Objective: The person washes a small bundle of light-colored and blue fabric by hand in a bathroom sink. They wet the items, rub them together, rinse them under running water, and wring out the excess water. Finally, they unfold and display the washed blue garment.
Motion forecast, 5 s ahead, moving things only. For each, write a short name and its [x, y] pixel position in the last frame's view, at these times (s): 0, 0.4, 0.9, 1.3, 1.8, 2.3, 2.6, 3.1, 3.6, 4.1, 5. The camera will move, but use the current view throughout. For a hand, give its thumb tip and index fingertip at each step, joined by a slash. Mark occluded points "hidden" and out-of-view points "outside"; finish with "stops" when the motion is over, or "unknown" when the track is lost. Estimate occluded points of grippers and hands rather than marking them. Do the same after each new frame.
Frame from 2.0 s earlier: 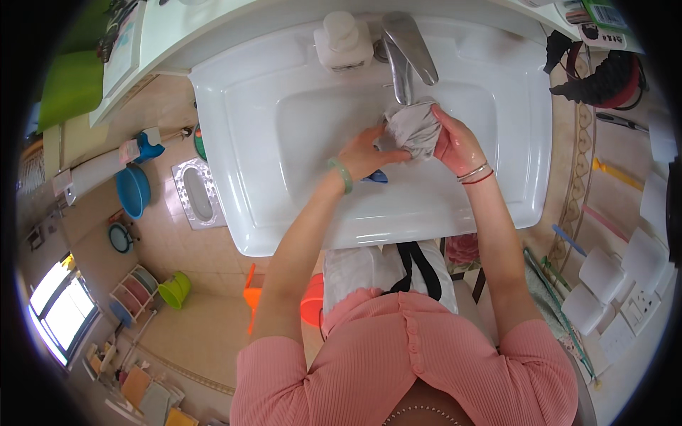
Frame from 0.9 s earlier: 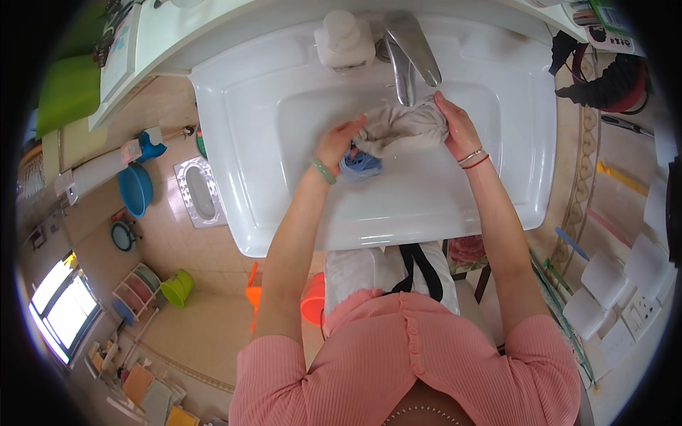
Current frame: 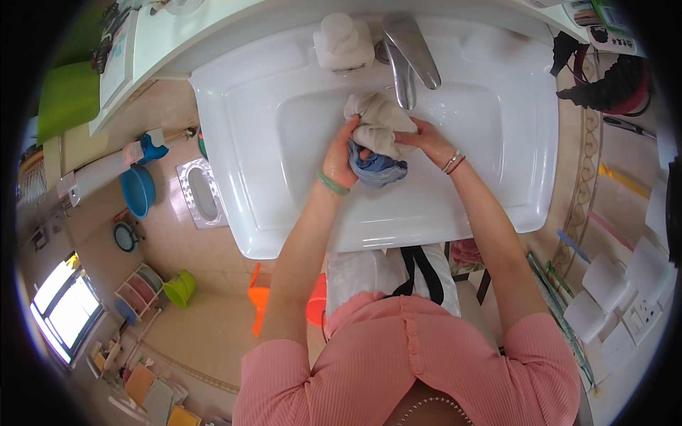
bundle of white and blue fabric: [378, 140] [384, 142] [390, 152] [376, 143] [392, 144] [412, 137] [380, 123] [409, 140] [397, 143] [383, 149] [391, 153]
left hand: [353, 118]/[366, 119] [364, 112]/[376, 110] [383, 111]/[386, 117] [382, 109]/[389, 112] [383, 109]/[391, 112] [391, 107]/[401, 112] [371, 100]/[382, 106] [394, 109]/[402, 115] [381, 108]/[393, 120] [361, 122]/[377, 127] [373, 123]/[388, 127]
right hand: [398, 133]/[397, 117] [380, 145]/[382, 123] [377, 113]/[380, 116] [371, 113]/[376, 116] [385, 103]/[389, 107] [411, 98]/[413, 104] [376, 134]/[378, 128] [400, 105]/[405, 111] [421, 66]/[442, 44] [392, 111]/[386, 101] [423, 64]/[424, 47]

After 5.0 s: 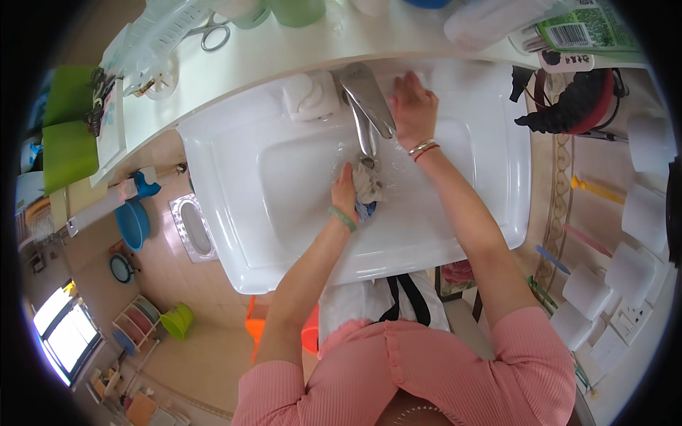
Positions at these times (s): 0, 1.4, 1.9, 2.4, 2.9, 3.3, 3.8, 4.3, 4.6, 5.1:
bundle of white and blue fabric: [367, 190] [363, 201] [372, 197] [367, 204] [363, 205] [373, 210] [371, 213] [372, 215] [369, 214] [366, 214]
left hand: [347, 162]/[363, 165] [342, 175]/[357, 177] [351, 172]/[366, 174] [346, 179]/[363, 179] [345, 181]/[364, 183] [357, 183]/[375, 185] [356, 186]/[373, 188] [354, 188]/[370, 189] [352, 187]/[368, 188] [349, 187]/[365, 188]
right hand: [390, 101]/[391, 84] [390, 111]/[378, 108] [393, 108]/[387, 89] [381, 115]/[375, 98] [390, 113]/[373, 99] [376, 99]/[360, 89] [381, 90]/[358, 85] [453, 113]/[471, 97] [381, 129]/[396, 108] [402, 104]/[398, 92]

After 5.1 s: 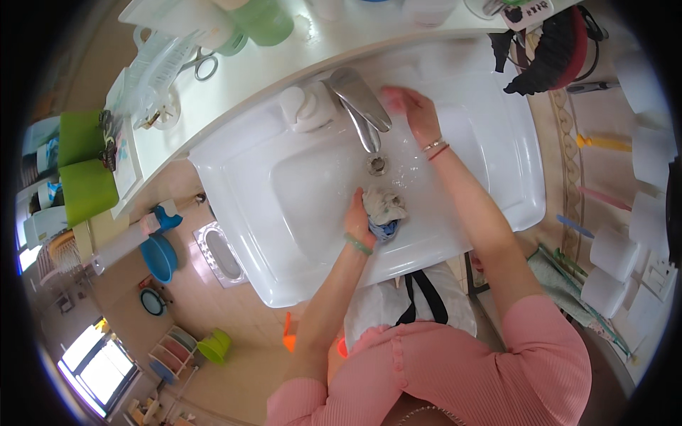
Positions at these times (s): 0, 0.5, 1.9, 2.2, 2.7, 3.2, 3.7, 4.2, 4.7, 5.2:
bundle of white and blue fabric: [384, 213] [382, 218] [374, 225] [381, 207] [389, 223] [297, 176] [286, 184] [301, 183] [307, 190] [333, 188]
left hand: [362, 188]/[378, 187] [356, 192]/[371, 187] [348, 197]/[363, 192] [357, 205]/[373, 198] [362, 200]/[379, 201] [259, 156]/[280, 149] [243, 161]/[261, 152] [262, 161]/[280, 152] [270, 161]/[290, 154] [300, 161]/[322, 156]
right hand: [400, 96]/[393, 86] [331, 172]/[320, 148] [285, 179]/[273, 159] [252, 210]/[239, 180] [343, 173]/[335, 165] [336, 202]/[329, 193] [319, 291]/[299, 273] [375, 152]/[369, 148] [334, 254]/[332, 226] [429, 183]/[421, 159]

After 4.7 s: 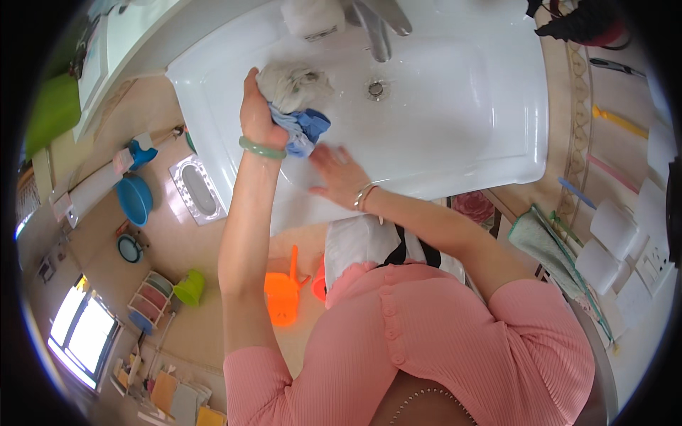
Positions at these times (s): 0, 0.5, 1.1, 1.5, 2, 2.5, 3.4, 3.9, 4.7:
bundle of white and blue fabric: [297, 104] [327, 104] [374, 93] [402, 107] [368, 110] [374, 111] [397, 94] [383, 101] [396, 94]
left hand: [257, 71]/[281, 65] [292, 72]/[318, 69] [337, 59]/[360, 64] [370, 77]/[380, 78] [358, 80]/[373, 82] [367, 81]/[373, 84] [386, 65]/[384, 68] [378, 74]/[375, 77] [388, 64]/[389, 66]
right hand: [319, 183]/[318, 152] [428, 118]/[422, 93] [381, 66]/[382, 59] [376, 65]/[380, 68] [358, 77]/[367, 83] [363, 72]/[367, 74] [382, 67]/[385, 70] [364, 67]/[375, 73] [380, 66]/[387, 70]

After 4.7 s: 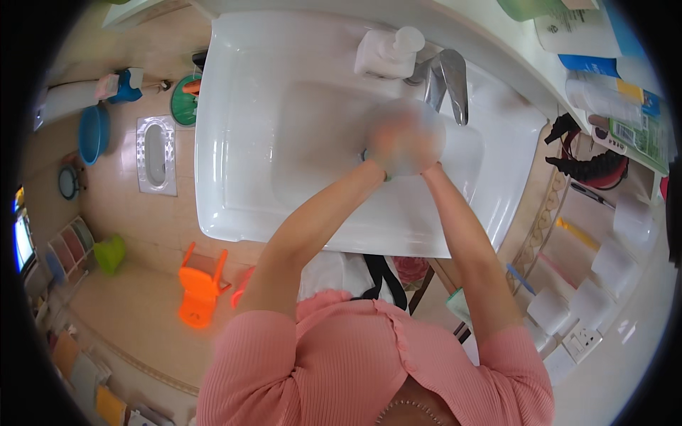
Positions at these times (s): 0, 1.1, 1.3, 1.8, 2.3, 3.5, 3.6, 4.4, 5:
bundle of white and blue fabric: [397, 150] [387, 143] [401, 153] [385, 139] [387, 139] [388, 153] [382, 151] [376, 156] [390, 144]
left hand: [403, 122]/[400, 122] [384, 114]/[390, 124] [392, 124]/[390, 128] [385, 115]/[388, 121] [369, 100]/[379, 108] [371, 118]/[380, 116] [363, 111]/[373, 107] [394, 119]/[401, 133] [368, 119]/[375, 125]
right hand: [398, 121]/[400, 127] [383, 132]/[386, 134] [404, 112]/[402, 123] [387, 118]/[388, 126] [395, 135]/[398, 130] [391, 170]/[390, 148] [389, 166]/[389, 149] [357, 186]/[366, 174] [411, 126]/[409, 136]

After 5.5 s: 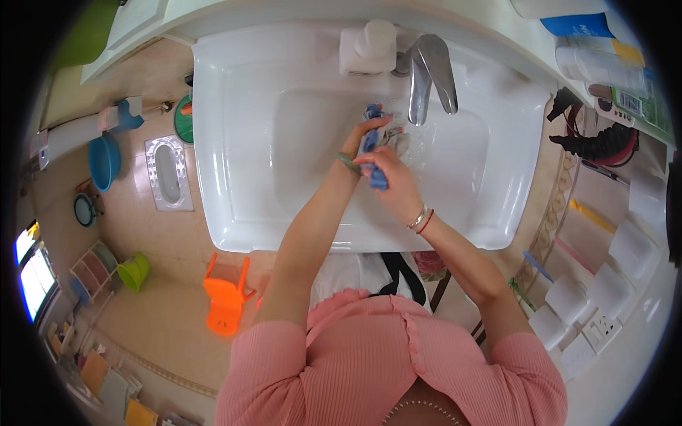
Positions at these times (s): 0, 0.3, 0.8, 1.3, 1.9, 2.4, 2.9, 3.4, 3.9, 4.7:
bundle of white and blue fabric: [378, 146] [377, 141] [379, 140] [377, 131] [373, 156] [386, 141] [361, 151] [375, 142] [379, 156] [370, 183]
left hand: [380, 114]/[385, 116] [373, 114]/[384, 121] [330, 117]/[343, 116] [332, 120]/[335, 110] [379, 107]/[395, 118] [358, 116]/[370, 122] [385, 138]/[380, 131] [332, 128]/[338, 123] [378, 122]/[391, 134] [369, 186]/[359, 167]
right hand: [365, 172]/[362, 160] [361, 143]/[369, 140] [416, 139]/[413, 125] [395, 148]/[405, 123] [362, 185]/[357, 160] [410, 134]/[409, 125] [374, 178]/[374, 129] [403, 147]/[408, 119] [350, 186]/[355, 172] [382, 154]/[382, 141]

